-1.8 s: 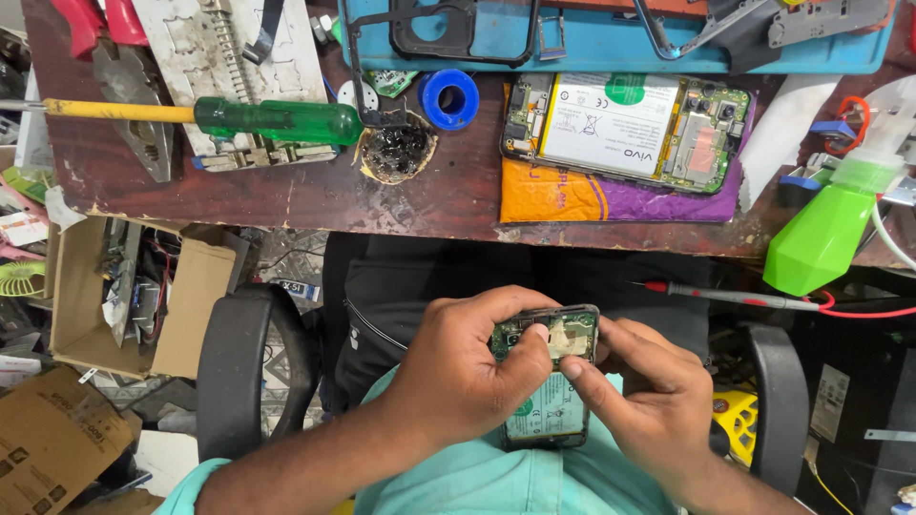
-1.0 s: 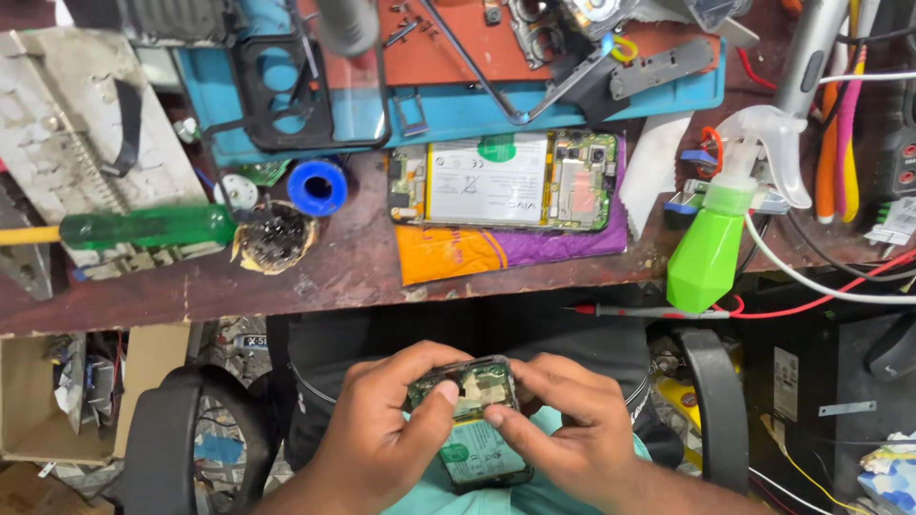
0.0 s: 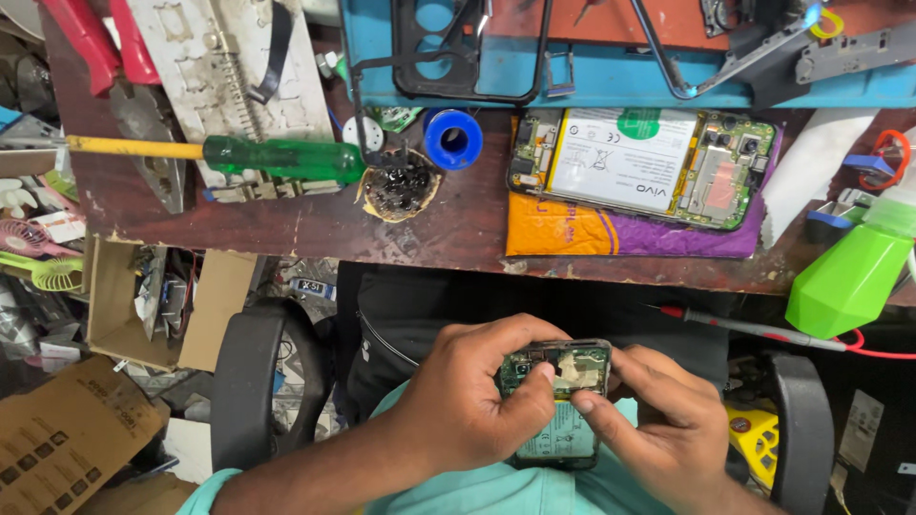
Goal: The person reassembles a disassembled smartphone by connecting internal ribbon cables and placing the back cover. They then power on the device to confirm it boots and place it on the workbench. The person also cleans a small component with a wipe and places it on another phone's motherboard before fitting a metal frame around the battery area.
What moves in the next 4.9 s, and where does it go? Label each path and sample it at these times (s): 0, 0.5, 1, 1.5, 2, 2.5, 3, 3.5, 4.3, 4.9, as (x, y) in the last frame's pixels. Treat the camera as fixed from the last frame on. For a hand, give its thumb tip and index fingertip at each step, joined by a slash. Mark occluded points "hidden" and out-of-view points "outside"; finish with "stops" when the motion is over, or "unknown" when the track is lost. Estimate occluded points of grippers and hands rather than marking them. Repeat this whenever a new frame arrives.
opened smartphone with worn beige board shield: (557, 402) (560, 405) (547, 409) (536, 402) (536, 401) (536, 398) (549, 396) (550, 387) (546, 403) (546, 407)
left hand: (545, 374)/(566, 354) (543, 373)/(560, 363) (535, 363)/(545, 362) (519, 346)/(531, 351) (521, 338)/(533, 346) (525, 333)/(535, 340) (531, 327)/(547, 335) (535, 313)/(554, 319) (534, 334)/(576, 322) (542, 337)/(580, 334)
right hand: (581, 404)/(594, 347) (585, 406)/(600, 354) (562, 410)/(583, 354) (697, 371)/(702, 353) outside outside (644, 402)/(655, 381) (607, 410)/(618, 379) (563, 370)/(575, 353) (584, 368)/(583, 355)

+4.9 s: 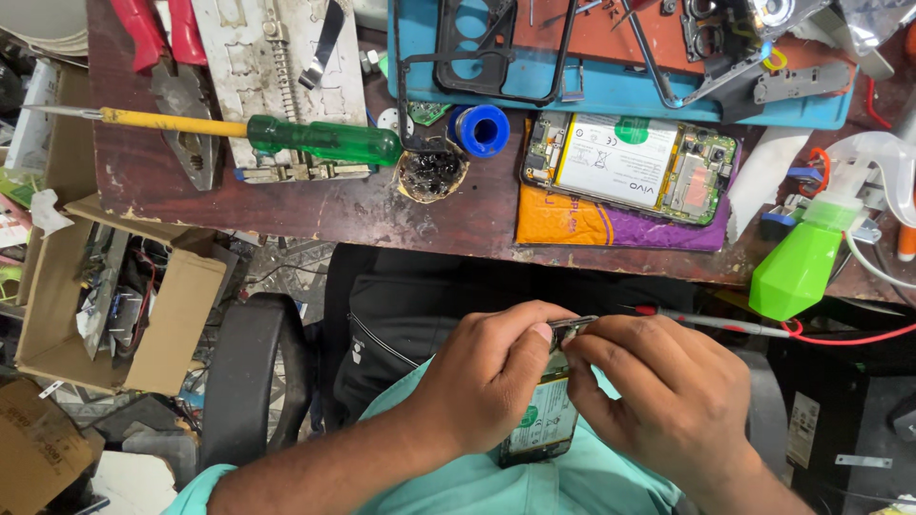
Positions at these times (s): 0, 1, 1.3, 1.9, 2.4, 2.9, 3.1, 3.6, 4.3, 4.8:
left hand: (542, 326)/(574, 326) (538, 325)/(570, 323) (542, 323)/(571, 321) (541, 322)/(564, 322) (534, 323)/(561, 326) (520, 317)/(549, 325) (516, 319)/(548, 325) (524, 313)/(551, 319) stops
right hand: (577, 358)/(579, 344) (578, 353)/(580, 333) (571, 348)/(578, 337) (664, 276)/(660, 270) (686, 26)/(669, 9) (669, 52)/(660, 8) (806, 60)/(809, 2) (879, 61)/(904, 61) (899, 56)/outside outside

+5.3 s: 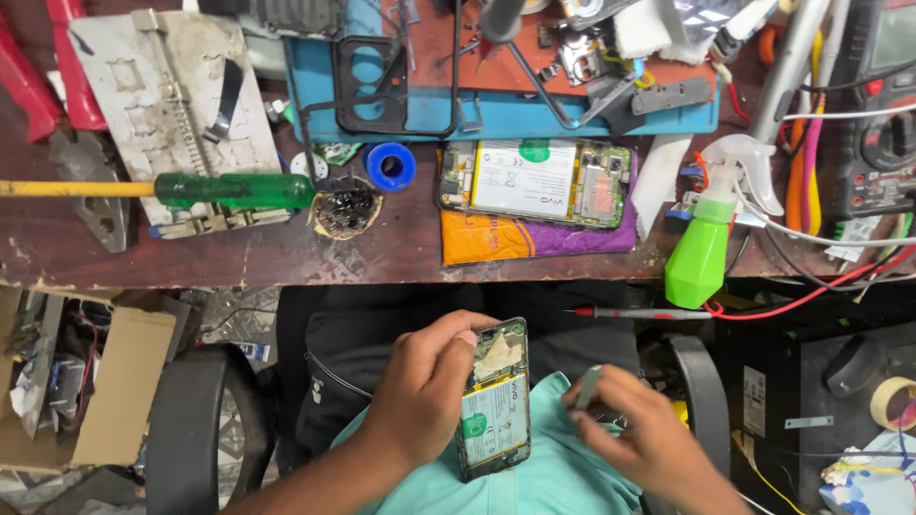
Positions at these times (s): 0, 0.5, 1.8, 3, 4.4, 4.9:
opened smartphone with worn beige board shield: (492, 399) (488, 398) (489, 393) (531, 342) stops
metal tweezers: (587, 389) (811, 192) (776, 140) (791, 137) (798, 148) (783, 144)
left hand: (469, 334)/(501, 337) (460, 333)/(492, 335) (459, 334)/(495, 337) (592, 315)/(542, 207) stops
right hand: (578, 422)/(575, 405) (711, 194)/(769, 185) (715, 161)/(767, 136) (703, 165)/(751, 132) (686, 185)/(734, 159) (684, 190)/(724, 163)

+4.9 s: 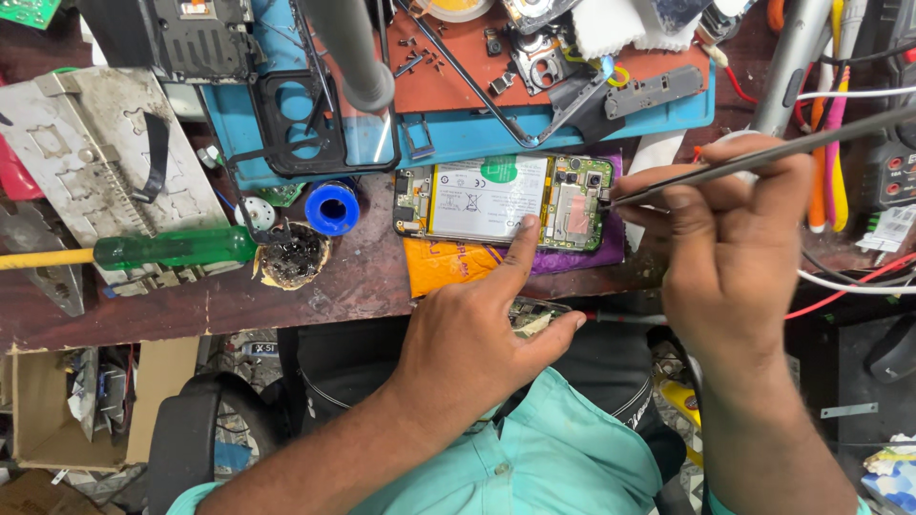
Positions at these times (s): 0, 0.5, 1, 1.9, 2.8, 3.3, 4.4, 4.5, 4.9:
opened smartphone with worn beige board shield: (515, 355) (515, 365) (502, 366) (513, 410) (477, 431) (479, 415) (493, 409) (493, 408) (490, 415)
metal tweezers: (767, 154) (786, 195) (767, 208) (799, 58) (712, 149) stops
left hand: (576, 325)/(525, 218) (570, 336)/(522, 226) (581, 324)/(521, 226) (511, 328)/(545, 305) (461, 338)/(494, 343) (454, 331)/(490, 329) (475, 409)/(495, 365) (475, 409)/(495, 367) (501, 388)/(503, 351)
right hand: (678, 187)/(721, 156) (704, 210)/(794, 195) (682, 223)/(772, 201) (740, 119)/(805, 67) (538, 77)/(520, 65) (586, 302)/(585, 289) (517, 383)/(535, 373) (519, 384)/(543, 375) (559, 389)/(579, 359)

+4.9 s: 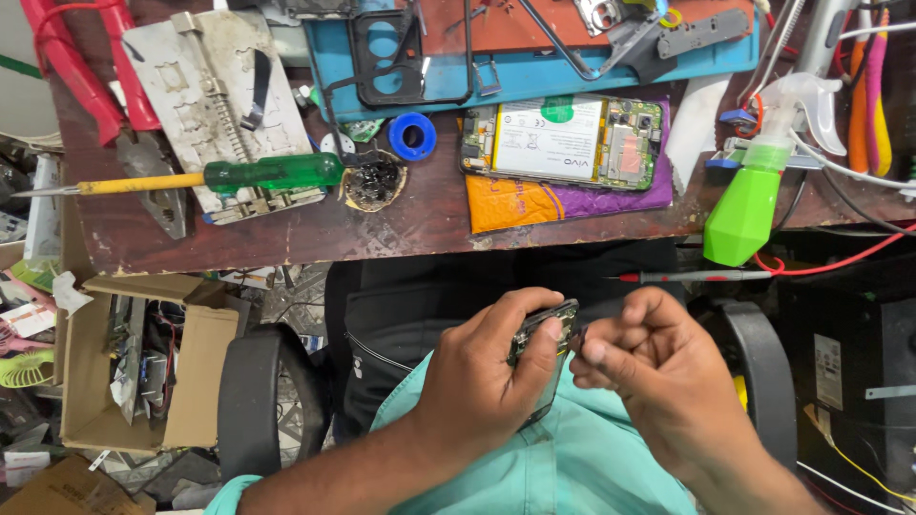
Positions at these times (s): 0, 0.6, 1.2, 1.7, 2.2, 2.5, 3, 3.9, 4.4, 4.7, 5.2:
tiny black camera module: (575, 340) (579, 333) (573, 325) (574, 329) (576, 333) (578, 334) (580, 335) (589, 327) (578, 341) (572, 348) (569, 346)
left hand: (551, 333)/(551, 302) (575, 345)/(570, 317) (569, 339)/(559, 303) (571, 342)/(566, 311) (570, 349)/(564, 318) (570, 351)/(564, 320) (573, 349)/(568, 319) (578, 349)/(568, 328) (574, 349)/(556, 335) (568, 348)/(550, 339) (559, 345)/(538, 333)
right hand: (603, 346)/(622, 319) (603, 330)/(620, 290) (582, 343)/(586, 325) (595, 335)/(577, 339) (587, 344)/(594, 327) (588, 338)/(595, 327) (588, 346)/(586, 335) (593, 355)/(595, 340) (585, 355)/(594, 342) stops

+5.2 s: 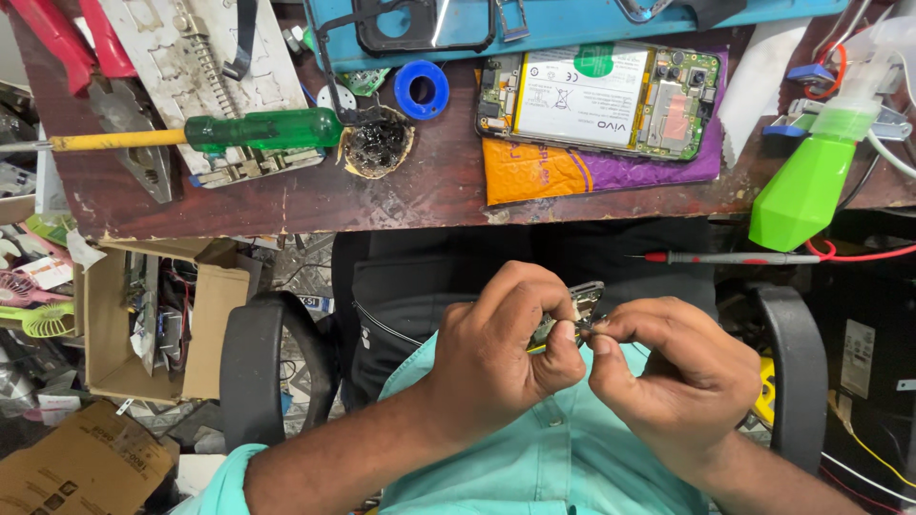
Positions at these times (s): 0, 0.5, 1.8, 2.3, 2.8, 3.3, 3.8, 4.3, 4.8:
tiny black camera module: (588, 326) hidden (573, 301) (623, 289) (579, 300) hidden hidden hidden hidden
left hand: (578, 325)/(556, 312) (560, 303)/(536, 288) (568, 310)/(552, 293) (590, 325)/(570, 277) (588, 322)/(555, 251) (598, 336)/(570, 248) (566, 316)/(578, 243) (570, 312)/(567, 250) (573, 310)/(555, 272)
right hand: (602, 332)/(614, 325) (644, 304)/(655, 292) (590, 325)/(597, 298) (655, 302)/(654, 281) (603, 322)/(596, 300) (598, 316)/(591, 290) (595, 315)/(585, 292) (591, 312)/(585, 286) (583, 320)/(573, 291)

